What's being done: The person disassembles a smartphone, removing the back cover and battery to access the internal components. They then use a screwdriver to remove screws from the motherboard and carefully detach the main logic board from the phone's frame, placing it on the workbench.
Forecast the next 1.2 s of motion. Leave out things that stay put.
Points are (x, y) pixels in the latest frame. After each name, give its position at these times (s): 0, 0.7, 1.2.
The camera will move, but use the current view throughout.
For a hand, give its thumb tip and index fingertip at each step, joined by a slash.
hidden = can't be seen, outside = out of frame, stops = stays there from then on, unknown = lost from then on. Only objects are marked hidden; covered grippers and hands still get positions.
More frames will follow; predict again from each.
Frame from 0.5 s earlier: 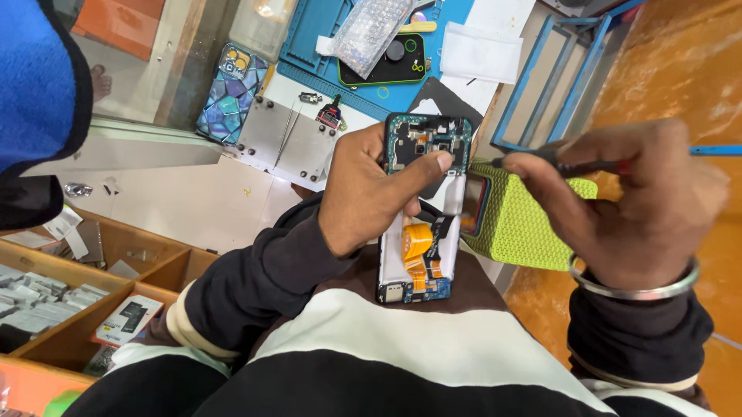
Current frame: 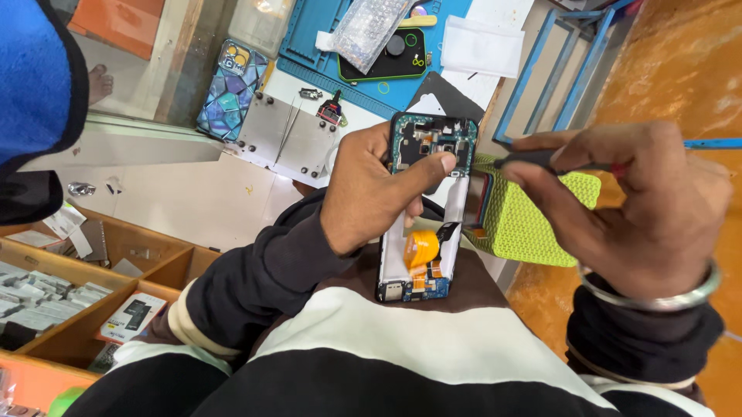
opened smartphone with exposed circuit board: (425, 206) (426, 220) (432, 225)
black precision screwdriver: (545, 161) (552, 182) (553, 193)
left hand: (448, 161)/(440, 163) (450, 174)/(442, 175) (452, 179)/(444, 179)
right hand: (518, 172)/(586, 145) (511, 183)/(582, 155) (515, 194)/(571, 166)

